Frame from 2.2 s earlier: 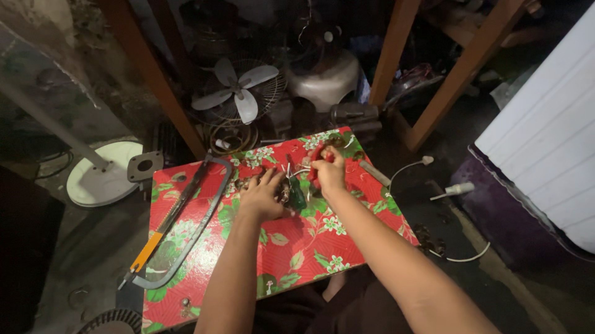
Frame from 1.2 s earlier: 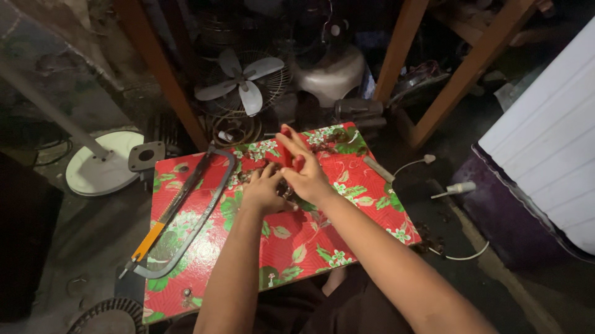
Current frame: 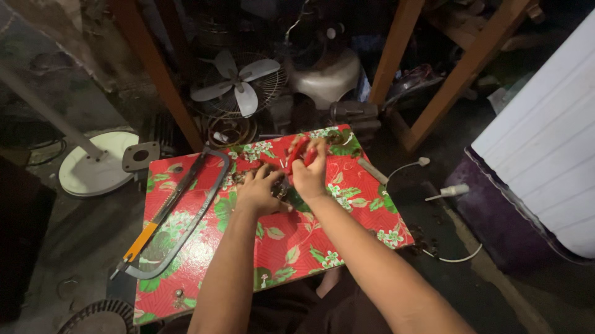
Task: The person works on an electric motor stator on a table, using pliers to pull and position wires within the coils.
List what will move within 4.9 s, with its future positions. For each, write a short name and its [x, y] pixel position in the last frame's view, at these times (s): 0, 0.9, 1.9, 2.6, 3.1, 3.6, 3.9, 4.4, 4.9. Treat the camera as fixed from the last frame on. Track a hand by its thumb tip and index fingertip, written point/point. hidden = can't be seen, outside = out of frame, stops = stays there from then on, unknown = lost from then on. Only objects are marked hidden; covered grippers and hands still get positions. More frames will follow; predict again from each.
red-handled pliers: [296, 158] [350, 174] [332, 186] stops
motor stator with copper coils: [275, 186] [274, 187] [273, 183] [276, 184] [264, 195] stops
thin screwdriver with yellowish handle: hidden [329, 194] [323, 190] [318, 186] [320, 183] [293, 192] [286, 191] [286, 193] [283, 197]
left hand: [288, 215]/[282, 172] [289, 214]/[283, 173] [290, 208]/[281, 169] [292, 208]/[284, 168] [276, 215]/[272, 176] [273, 211]/[267, 173] [273, 213]/[264, 173] [270, 214]/[270, 173] [270, 212]/[265, 172]
right hand: [293, 162]/[305, 148] [362, 162]/[375, 160] [317, 197]/[330, 186] [329, 186]/[327, 185] [326, 182]/[334, 179] [301, 196]/[297, 189] [293, 193]/[289, 187] [293, 194]/[293, 192] [290, 196]/[293, 197]

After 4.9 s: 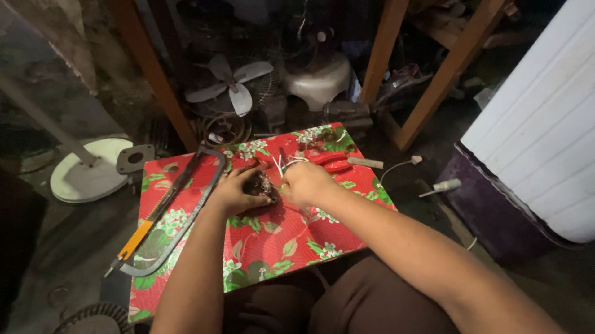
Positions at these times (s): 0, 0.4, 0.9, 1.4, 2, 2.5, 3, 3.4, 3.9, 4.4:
left hand: [266, 206]/[261, 167] [271, 207]/[256, 171] [271, 196]/[246, 168] [272, 198]/[246, 169] [273, 199]/[249, 168] [270, 199]/[249, 166] [269, 201]/[247, 168] stops

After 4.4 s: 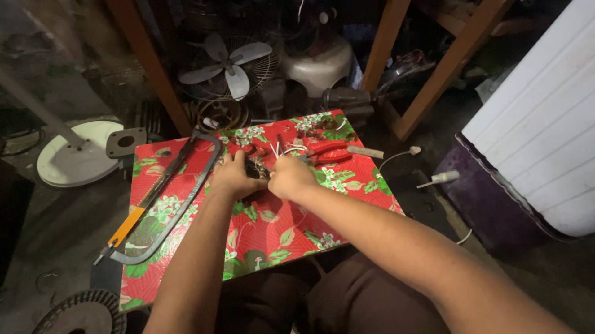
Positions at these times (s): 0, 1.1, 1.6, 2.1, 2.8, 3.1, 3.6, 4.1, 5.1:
motor stator with copper coils: [255, 171] [254, 167] [252, 169] [272, 174] stops
left hand: [268, 185]/[243, 156] [268, 183]/[240, 158] [266, 183]/[238, 160] [287, 192]/[262, 154] [282, 183]/[257, 151] [281, 184]/[256, 151] [279, 186]/[257, 150] [281, 182]/[255, 151] [282, 189]/[260, 151]
right hand: [273, 177]/[279, 177] [274, 177]/[278, 180] [278, 180]/[276, 173] [283, 159]/[284, 161] [289, 172]/[287, 169] [287, 170]/[287, 171] [288, 177]/[288, 176] [284, 174]/[285, 178] [290, 172]/[291, 171]

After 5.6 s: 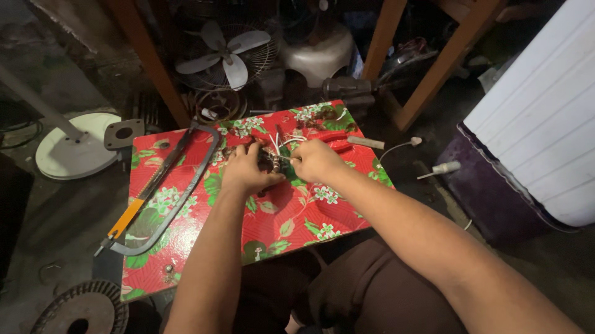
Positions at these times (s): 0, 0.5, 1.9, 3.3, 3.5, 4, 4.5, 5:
red-handled pliers: [332, 142] [332, 142] [332, 142] [308, 146] [304, 140] [293, 124] [286, 134] [282, 134]
motor stator with copper coils: [269, 163] [268, 163] [267, 162] [261, 165] [269, 160] [245, 163] [265, 165] [265, 161]
thin screwdriver with yellowish handle: [287, 159] [284, 162] [297, 158] [318, 188] stops
left hand: [281, 181]/[260, 142] [281, 183]/[259, 143] [280, 180]/[257, 142] [274, 190]/[250, 140] [291, 176]/[272, 137] [302, 149]/[287, 122] [273, 191]/[263, 142] [280, 181]/[262, 141]
right hand: [292, 163]/[293, 160] [288, 163]/[292, 170] [297, 159]/[298, 163] [309, 153]/[310, 136] [298, 149]/[296, 125] [286, 123]/[284, 114] [286, 128]/[287, 88] [285, 132]/[285, 86]

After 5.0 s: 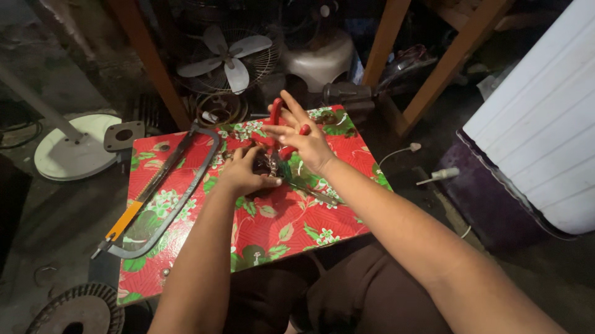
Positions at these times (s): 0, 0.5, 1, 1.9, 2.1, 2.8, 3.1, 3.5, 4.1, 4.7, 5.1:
red-handled pliers: [282, 139] [267, 138] [282, 137] [275, 150] [276, 149] [274, 148] [275, 145] [275, 146] [283, 146] [298, 150] [304, 147]
left hand: [279, 186]/[262, 145] [281, 185]/[265, 147] [283, 177]/[263, 146] [281, 188]/[269, 149] [281, 188]/[269, 151] [286, 198]/[274, 151] stops
right hand: [284, 137]/[285, 91] [271, 138]/[264, 92] [281, 130]/[297, 92] [286, 146]/[266, 110] [288, 144]/[266, 112] [281, 151]/[255, 120] [270, 141]/[260, 121] [272, 142]/[259, 120] [276, 125]/[278, 126] [316, 138]/[321, 125] [324, 134]/[315, 104]

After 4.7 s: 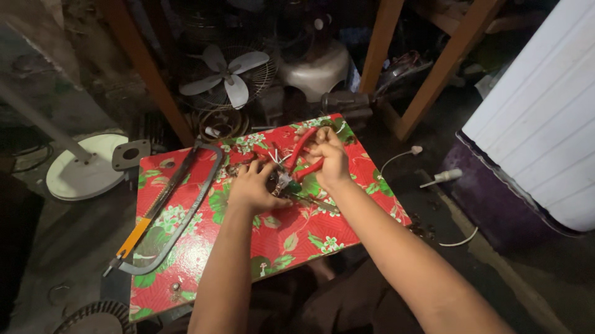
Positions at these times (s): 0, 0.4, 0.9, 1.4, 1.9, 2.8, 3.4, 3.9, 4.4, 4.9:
red-handled pliers: [299, 162] [304, 159] [298, 159] [279, 157] [293, 156] [289, 156] [274, 160] [277, 162] [298, 163] [313, 166]
right hand: [316, 150]/[320, 137] [324, 146]/[313, 117] [311, 149]/[301, 118] [288, 160]/[260, 132] [310, 144]/[294, 113] [305, 151]/[285, 119] [283, 158]/[250, 125] [258, 144]/[255, 140] [308, 122]/[313, 133] [322, 161]/[326, 144]

